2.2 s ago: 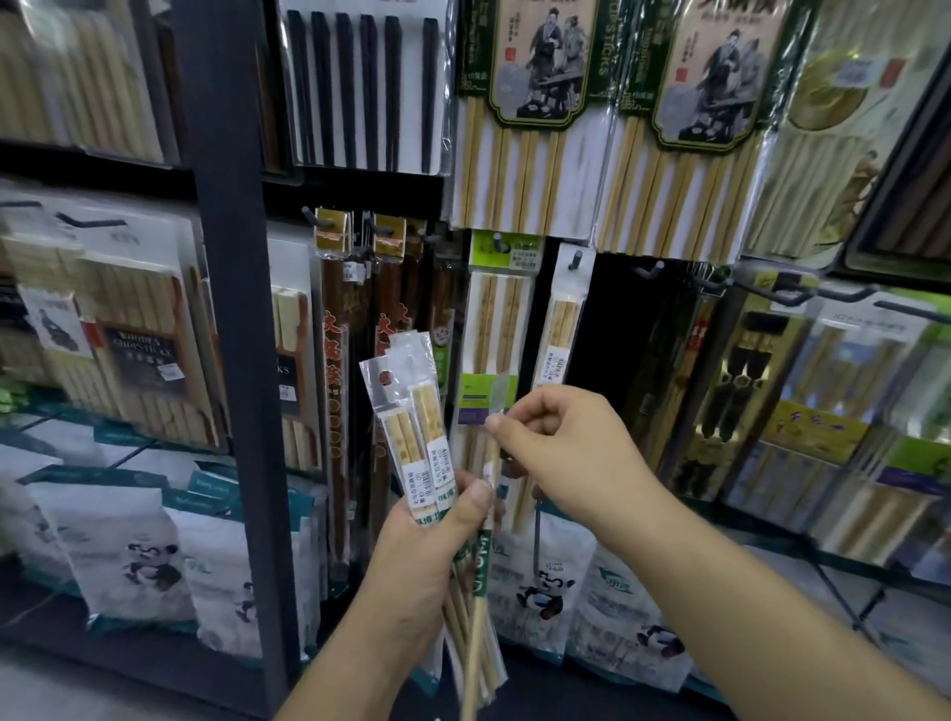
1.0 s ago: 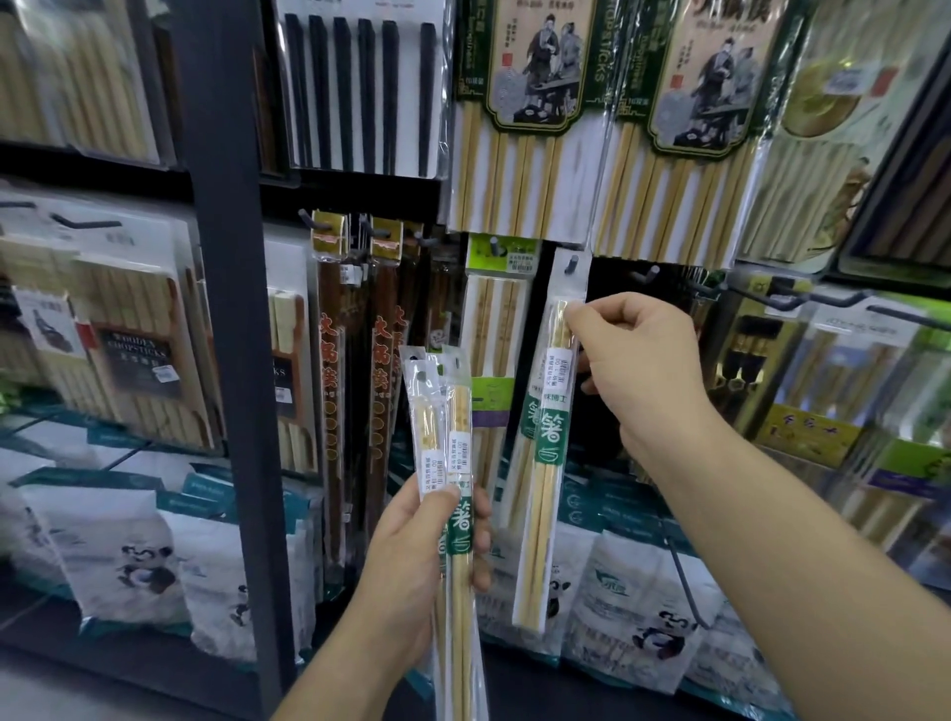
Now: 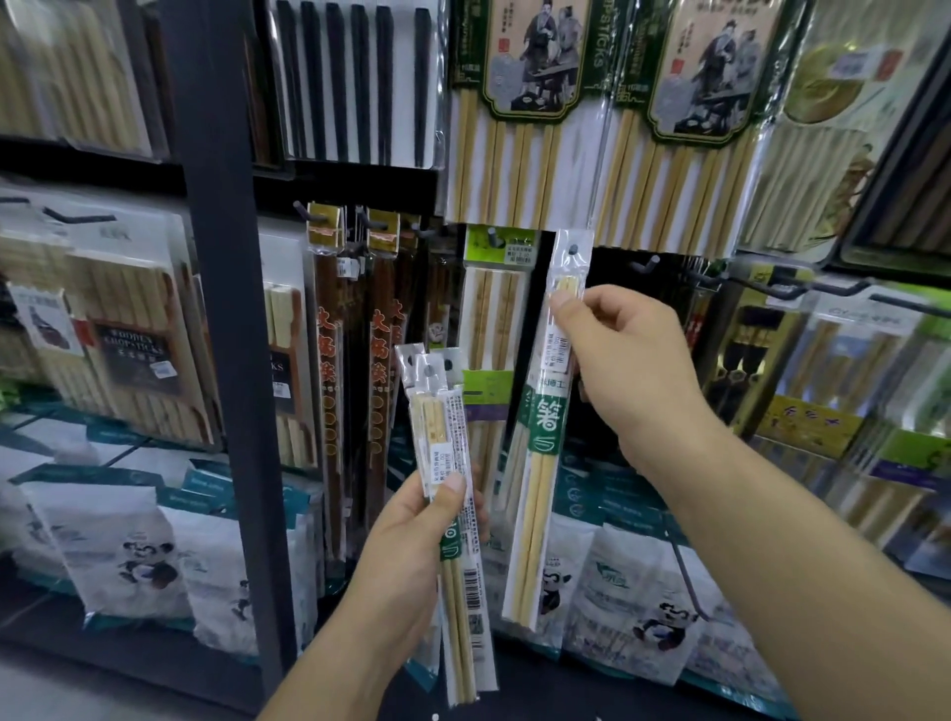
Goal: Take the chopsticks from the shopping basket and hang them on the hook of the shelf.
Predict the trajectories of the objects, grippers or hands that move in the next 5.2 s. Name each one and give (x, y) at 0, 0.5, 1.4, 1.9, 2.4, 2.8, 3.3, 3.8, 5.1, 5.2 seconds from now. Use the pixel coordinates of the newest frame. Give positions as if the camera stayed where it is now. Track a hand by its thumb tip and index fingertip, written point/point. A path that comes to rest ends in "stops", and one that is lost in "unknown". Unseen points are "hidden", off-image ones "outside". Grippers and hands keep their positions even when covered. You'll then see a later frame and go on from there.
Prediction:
green-label chopstick pack: (449, 528) (445, 530) (513, 444) (536, 416) (542, 424) (553, 396) hidden hidden hidden hidden
green-label chopstick pack: hidden hidden (447, 437) (446, 381) (446, 393) (453, 396) (513, 425) (549, 431) hidden hidden
bunch of green-label chopstick packs: (453, 528) (446, 530) (468, 453) (468, 399) (470, 418) (475, 428) (488, 425) (461, 432) (540, 430) (541, 433)
left hand: (459, 473)/(480, 463) (454, 479)/(475, 484) (477, 429)/(497, 403) (463, 383)/(490, 373) (467, 399)/(489, 381) (472, 407)/(486, 396) (510, 431)/(526, 427) (474, 406)/(508, 422) (539, 405)/(545, 375) (537, 412)/(547, 383)
right hand: (561, 289)/(562, 336) (554, 319)/(574, 368) (527, 323)/(529, 358) (563, 286)/(560, 331) (565, 296)/(566, 344) (563, 316)/(586, 347) (525, 328)/(531, 355) (572, 281)/(569, 333) (583, 265)/(576, 314) (580, 268)/(576, 321)

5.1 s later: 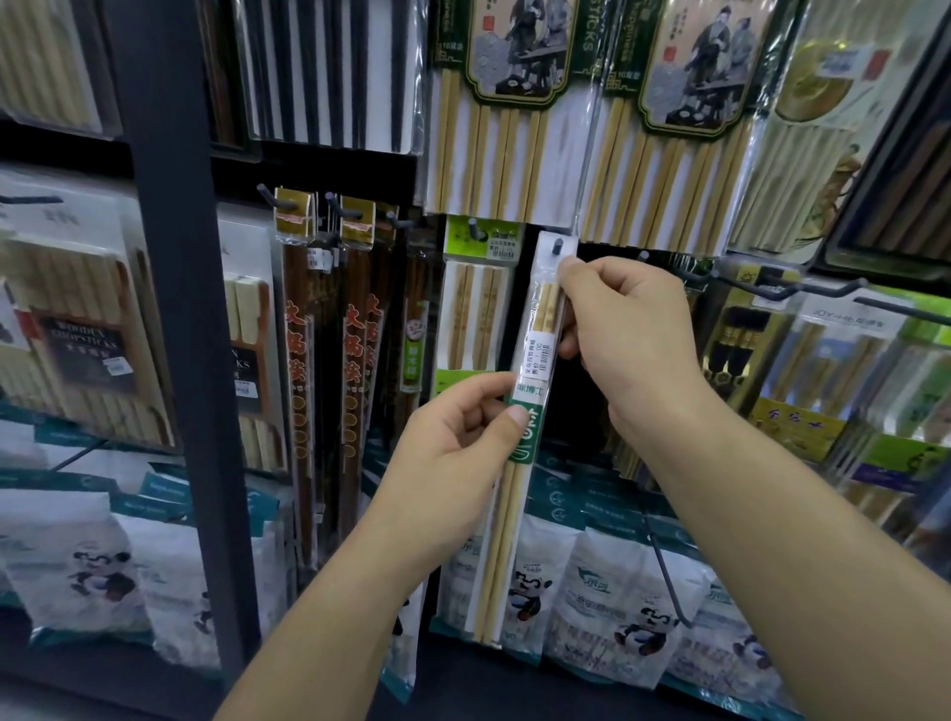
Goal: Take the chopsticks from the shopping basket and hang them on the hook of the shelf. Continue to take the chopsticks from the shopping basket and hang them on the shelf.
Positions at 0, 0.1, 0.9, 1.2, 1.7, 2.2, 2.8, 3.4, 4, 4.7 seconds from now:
bunch of green-label chopstick packs: (522, 434) (523, 438) (539, 374) (534, 353) (525, 380) stops
left hand: (521, 408)/(528, 375) (519, 415)/(529, 385) (550, 292)/(549, 289) (546, 293)/(540, 299) (569, 415)/(511, 366) outside outside outside stops
right hand: (569, 259)/(560, 311) (566, 263)/(561, 320) (549, 337)/(561, 299) (542, 328)/(553, 295) (567, 464)/(561, 430) outside outside outside outside outside

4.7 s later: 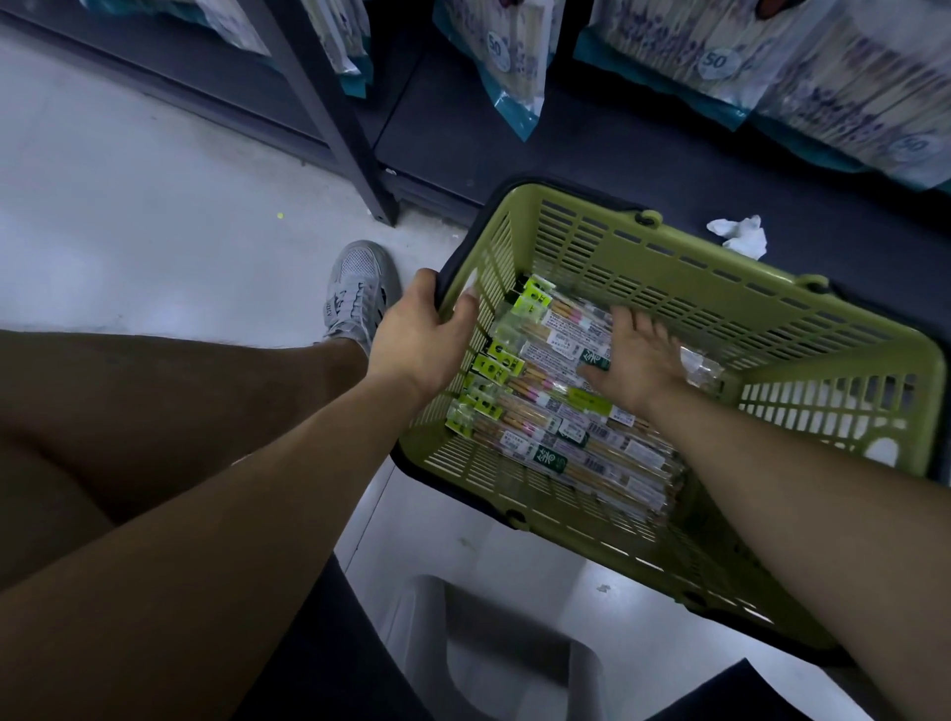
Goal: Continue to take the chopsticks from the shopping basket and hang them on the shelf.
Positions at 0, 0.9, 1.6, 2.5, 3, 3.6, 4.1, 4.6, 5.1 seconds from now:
green shopping basket: (661, 409) (663, 396) (660, 393) (658, 410) (724, 560) (724, 560) (724, 560) hidden hidden
bunch of mixed chopstick packs: hidden hidden hidden (592, 399) (683, 244) outside hidden hidden hidden
left hand: (471, 282)/(449, 303) (475, 279)/(452, 301) (476, 280)/(452, 300) (475, 302)/(449, 293) (644, 142)/(709, 160) unknown
right hand: (578, 365)/(614, 314) (529, 429)/(545, 384) (541, 459)/(562, 361) (566, 419)/(580, 354) (631, 230)/(696, 63) unknown

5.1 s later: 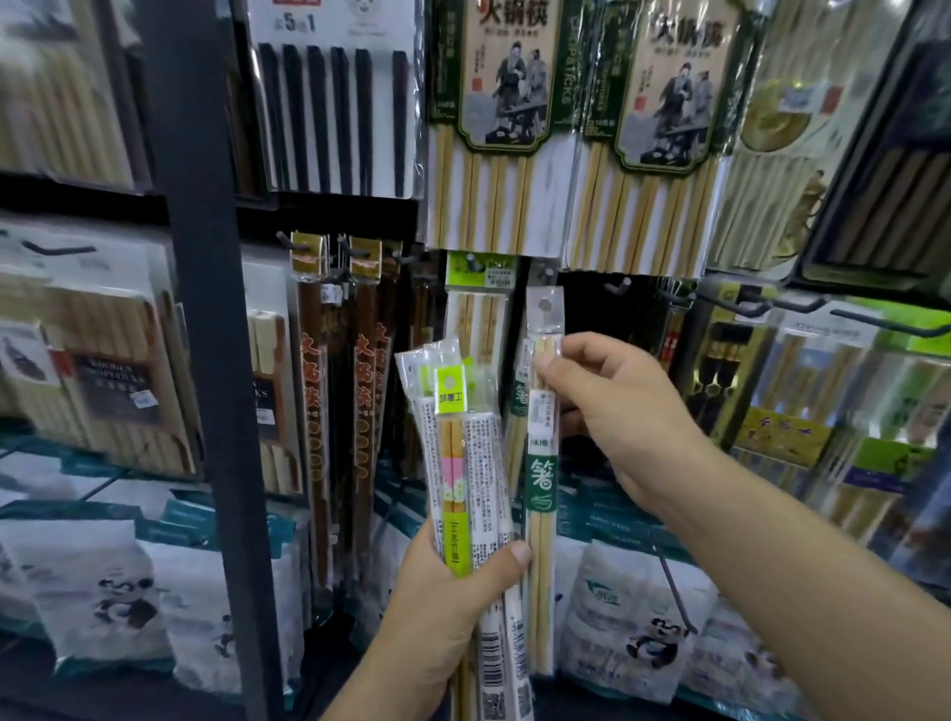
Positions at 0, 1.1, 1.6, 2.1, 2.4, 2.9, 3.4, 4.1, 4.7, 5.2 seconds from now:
bunch of mixed chopstick packs: (468, 535) (440, 525) (440, 527) (460, 534) (453, 534) (460, 532) (438, 533) (451, 540) (437, 535) (443, 538)
green-label chopstick pack: (542, 476) (532, 428) (517, 395) (531, 363) (531, 363) (531, 363) hidden hidden hidden hidden
green-label chopstick pack: hidden hidden (490, 534) (508, 549) (514, 539) (512, 515) (531, 437) (524, 374) stops
left hand: (534, 555)/(498, 506) (495, 541)/(474, 508) (512, 537)/(485, 499) (524, 556)/(499, 512) (523, 551)/(498, 501) (531, 549)/(495, 499) (494, 536)/(473, 514) (510, 536)/(477, 510) (478, 519)/(484, 502) (508, 548)/(484, 504)
right hand: (534, 356)/(529, 370) (547, 299)/(546, 351) (534, 342)/(541, 370) (455, 460)/(496, 432) (489, 430)/(509, 419) (487, 406)/(490, 404) (555, 291)/(520, 317) (453, 416)/(479, 414) (491, 417)/(499, 402) (476, 419)/(488, 410)

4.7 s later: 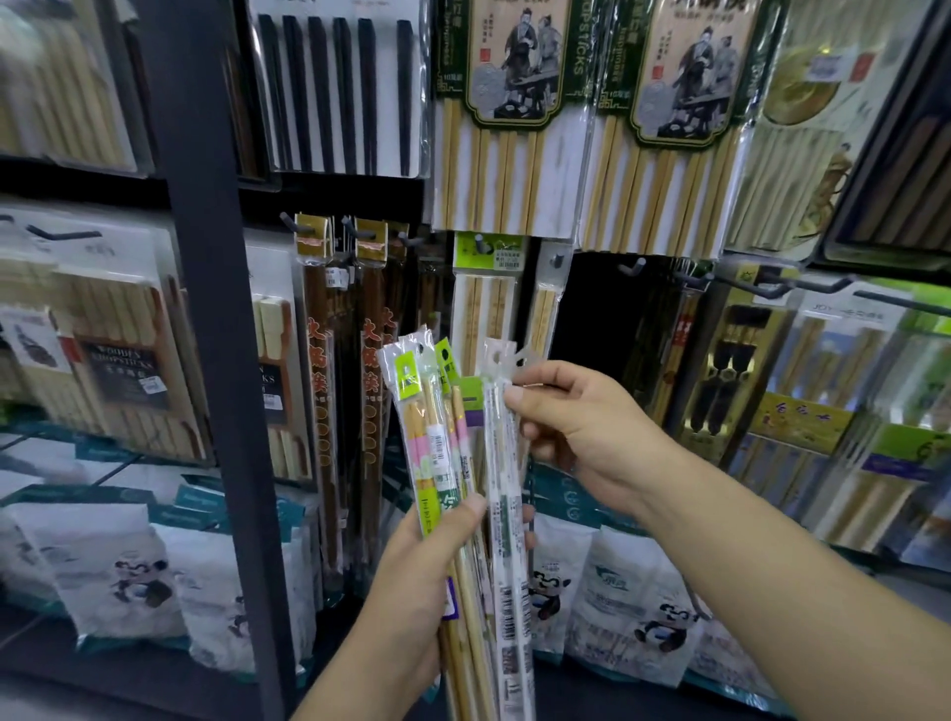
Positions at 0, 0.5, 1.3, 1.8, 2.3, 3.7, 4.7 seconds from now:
bunch of mixed chopstick packs: (446, 520) (452, 523) (441, 520) (444, 520) (443, 524) (461, 524) (479, 525)
green-label chopstick pack: (508, 528) (513, 535) (544, 435) (532, 384) hidden hidden hidden
green-label chopstick pack: hidden hidden (487, 544) (488, 542) (525, 441) (542, 383) (542, 383)
lime and pink chopstick pack: hidden hidden hidden hidden hidden (491, 541) (625, 447)
left hand: (487, 504)/(493, 488) (518, 534)/(493, 489) (509, 531)/(481, 492) (513, 532)/(484, 489) (468, 489)/(479, 518) (508, 503)/(501, 475) (504, 499)/(506, 510)
right hand: (500, 402)/(508, 387) (485, 404)/(497, 395) (568, 266)/(553, 301) (536, 344)/(545, 381) (541, 320)/(541, 346) (475, 415)/(497, 429) (637, 292)/(623, 322)

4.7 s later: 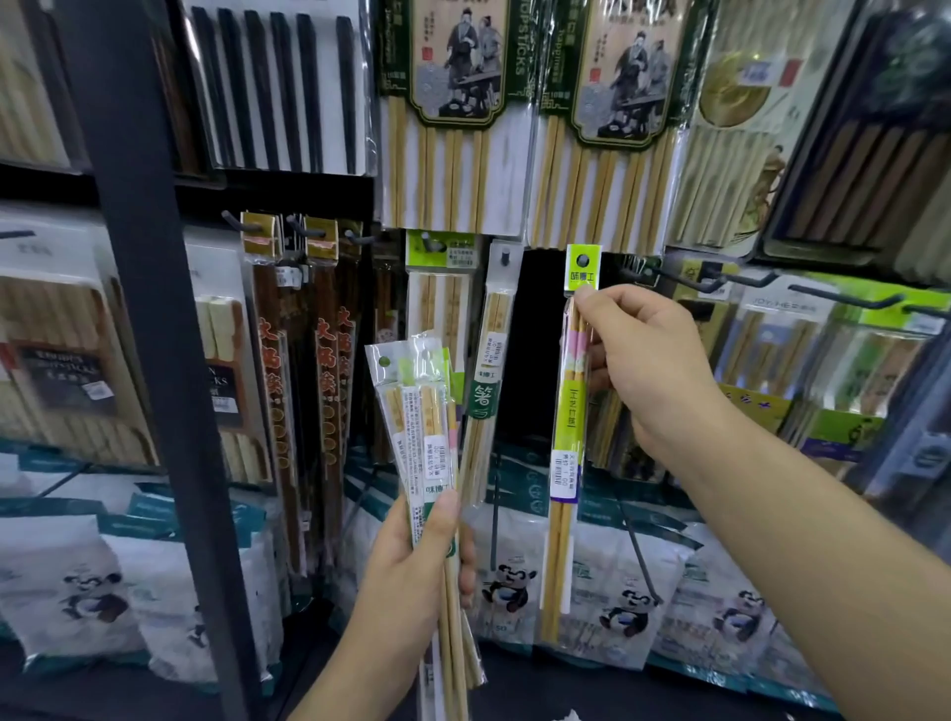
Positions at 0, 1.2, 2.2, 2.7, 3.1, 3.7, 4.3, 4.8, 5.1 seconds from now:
bunch of mixed chopstick packs: (432, 520) (409, 518) (419, 544) (410, 538) (408, 535) (399, 517) (414, 525) (419, 525) (410, 528)
lime and pink chopstick pack: (568, 439) (533, 398) stops
green-label chopstick pack: (443, 520) (458, 486) (485, 433) (492, 407) (492, 425) (483, 396) (486, 396) hidden hidden
green-label chopstick pack: hidden hidden hidden hidden hidden hidden (557, 438) (495, 438) (490, 432)
left hand: (455, 494)/(461, 505) (407, 489)/(427, 467) (404, 474)/(458, 513) (399, 476)/(426, 513) (409, 479)/(426, 512) (456, 501)/(436, 498) (399, 479)/(440, 529) (416, 485)/(441, 534) (407, 487)/(430, 520)
right hand: (582, 289)/(568, 318) (468, 380)/(481, 390) (492, 317)/(499, 329) (497, 308)/(505, 321) (500, 314)/(505, 328) (474, 363)/(500, 395) (561, 316)/(556, 327) (506, 298)/(502, 326) (504, 293)/(505, 324)

